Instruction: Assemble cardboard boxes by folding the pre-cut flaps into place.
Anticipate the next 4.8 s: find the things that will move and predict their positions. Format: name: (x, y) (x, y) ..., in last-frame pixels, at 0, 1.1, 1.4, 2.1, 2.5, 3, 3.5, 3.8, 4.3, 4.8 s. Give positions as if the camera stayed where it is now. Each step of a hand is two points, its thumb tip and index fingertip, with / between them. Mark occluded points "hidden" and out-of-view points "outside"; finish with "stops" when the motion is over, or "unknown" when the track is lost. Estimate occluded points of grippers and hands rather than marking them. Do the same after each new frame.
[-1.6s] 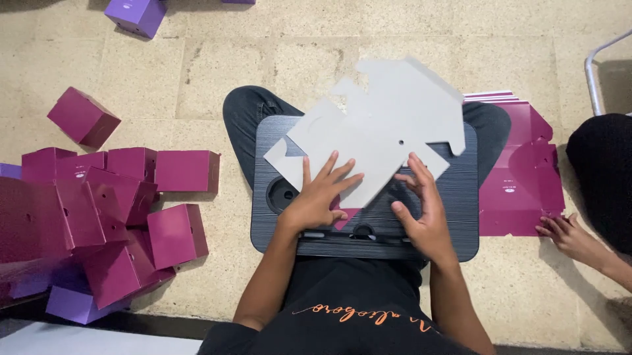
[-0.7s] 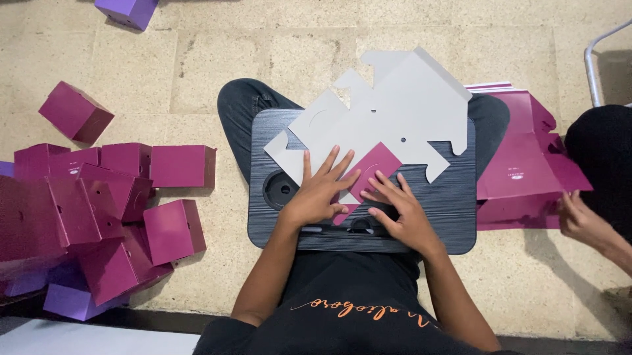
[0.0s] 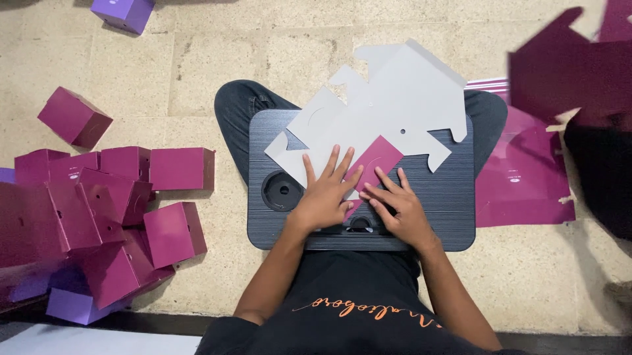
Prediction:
magenta and grey die-cut cardboard box blank: (367, 124) (374, 129) (383, 135) (386, 127) (386, 128) (386, 129) (380, 143) (372, 149) (380, 133) (383, 126)
left hand: (351, 205)/(362, 169) (356, 210)/(368, 175) (350, 211)/(371, 177) (353, 207)/(373, 173) (353, 207)/(374, 174) (353, 207)/(372, 174) (340, 217)/(362, 183) (326, 222)/(350, 184) (333, 208)/(361, 183) (348, 206)/(368, 179)
right hand: (368, 201)/(362, 186) (373, 200)/(368, 191) (369, 207)/(364, 200) (380, 195)/(375, 186) (394, 183)/(390, 175) (413, 170)/(410, 163) (401, 184)/(399, 175) (383, 194)/(379, 186) (377, 192)/(395, 163) (379, 196)/(399, 157)

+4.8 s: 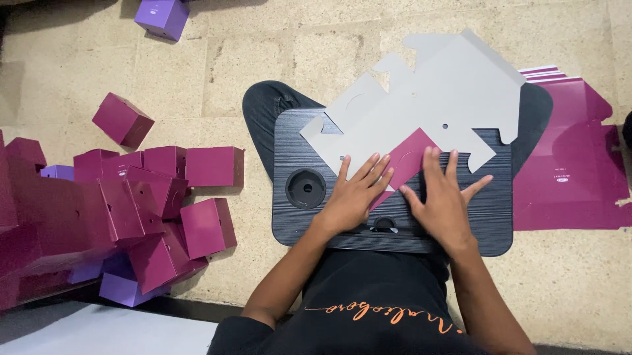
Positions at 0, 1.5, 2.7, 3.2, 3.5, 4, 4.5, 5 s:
magenta and grey die-cut cardboard box blank: (409, 117) (376, 145) (371, 150) stops
left hand: (372, 201)/(393, 173) (367, 215)/(386, 185) (395, 208)/(394, 176) (391, 189)/(396, 168) (392, 189)/(396, 166) (392, 189)/(397, 167) (396, 197)/(395, 171) (396, 193)/(396, 169)
right hand: (404, 190)/(427, 149) (422, 223)/(406, 185) (404, 175)/(414, 153) (395, 188)/(404, 156) (397, 186)/(403, 156) (421, 180)/(406, 158) (475, 186)/(458, 162) (465, 195)/(471, 164)

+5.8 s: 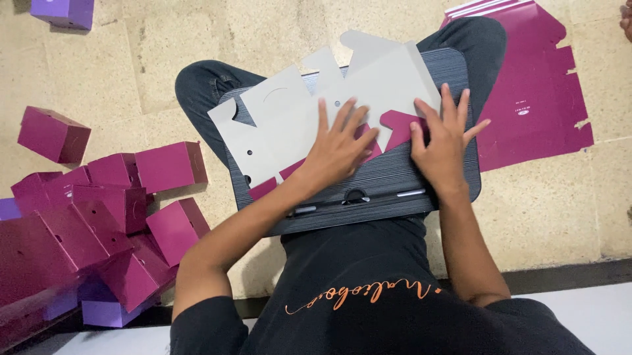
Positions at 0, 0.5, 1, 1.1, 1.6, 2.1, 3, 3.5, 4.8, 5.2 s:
magenta and grey die-cut cardboard box blank: (326, 118) (324, 114) (325, 114) (325, 114) (321, 116) (315, 119) stops
left hand: (370, 151)/(378, 131) (380, 135)/(401, 112) (381, 135)/(403, 113) (381, 136)/(401, 113) (363, 133)/(391, 122) (363, 130)/(387, 123) (377, 141)/(387, 123) (372, 140)/(383, 125) (370, 136)/(383, 124) (364, 138)/(379, 123)
right hand: (412, 124)/(416, 104) (387, 146)/(415, 95) (404, 131)/(435, 86) (417, 126)/(442, 85) (434, 118)/(444, 86) (368, 150)/(393, 104) (302, 186)/(301, 139) (354, 162)/(375, 98) (384, 138)/(440, 73) (334, 179)/(342, 107)

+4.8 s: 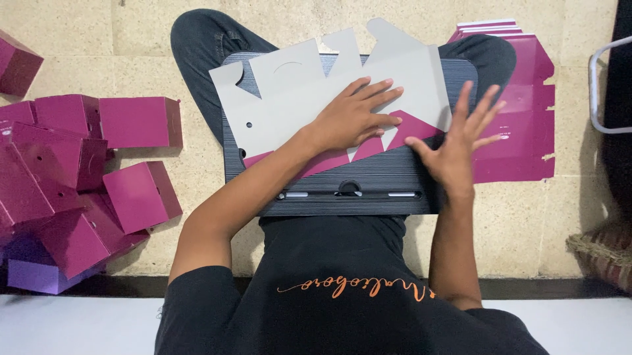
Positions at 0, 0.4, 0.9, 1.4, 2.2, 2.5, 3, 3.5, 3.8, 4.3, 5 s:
magenta and grey die-cut cardboard box blank: (331, 103) (333, 103) (333, 103) (330, 101) (322, 100) (318, 90) (315, 90) (319, 86) (313, 92) stops
left hand: (385, 131)/(400, 122) (377, 132)/(395, 120) (384, 135)/(397, 121) (383, 133)/(399, 121) (366, 145)/(385, 131) (387, 169)/(386, 134) (396, 162)/(387, 132) (403, 166)/(402, 127) (400, 162)/(397, 120) (399, 165)/(400, 119) (404, 166)/(403, 122)
right hand: (398, 136)/(470, 83) (340, 168)/(369, 96) (327, 173)/(370, 103) (412, 138)/(497, 82) (412, 149)/(429, 139) (396, 160)/(399, 152) (401, 157)/(400, 150) (402, 160)/(402, 156) (399, 163)/(399, 159) (398, 157)/(403, 155) (403, 138)/(408, 141)

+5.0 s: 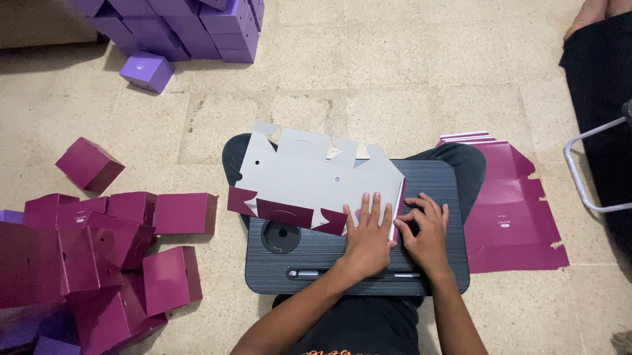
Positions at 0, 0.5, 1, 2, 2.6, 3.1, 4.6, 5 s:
magenta and grey die-cut cardboard box blank: (320, 184) (319, 184) (319, 184) (318, 180) (360, 154) (392, 164) (402, 167) (395, 169)
left hand: (396, 243)/(390, 207) (394, 243)/(396, 212) (394, 243)/(397, 214) (396, 239)/(390, 205) (365, 246)/(387, 214) (391, 236)/(389, 224) (401, 246)/(393, 212) (396, 252)/(388, 214)
right hand: (394, 221)/(399, 223) (397, 204)/(402, 206) (401, 182)/(408, 185) (392, 180)/(400, 174) (404, 213)/(411, 218) (402, 237)/(410, 244) stops

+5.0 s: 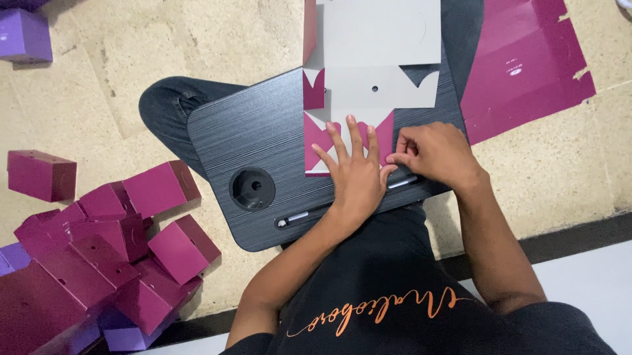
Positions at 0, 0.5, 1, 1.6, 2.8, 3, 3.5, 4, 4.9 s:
magenta and grey die-cut cardboard box blank: (365, 67) (367, 69) (372, 65) (368, 66) (382, 84) (390, 80) (391, 91) (398, 91) (398, 89)
left hand: (392, 170)/(371, 130) (393, 175)/(372, 131) (397, 175)/(376, 130) (396, 170)/(374, 125) (387, 177)/(379, 138) (380, 181)/(386, 144) (381, 183)/(373, 138) (382, 188)/(382, 144) (386, 188)/(384, 144)
right hand: (394, 157)/(404, 154) (392, 127)/(406, 134) (400, 113)/(414, 122) (410, 119)/(432, 127) (417, 118)/(429, 126) (420, 123)/(432, 129) (386, 146)/(386, 136) (402, 150)/(408, 151) (409, 125)/(427, 143)

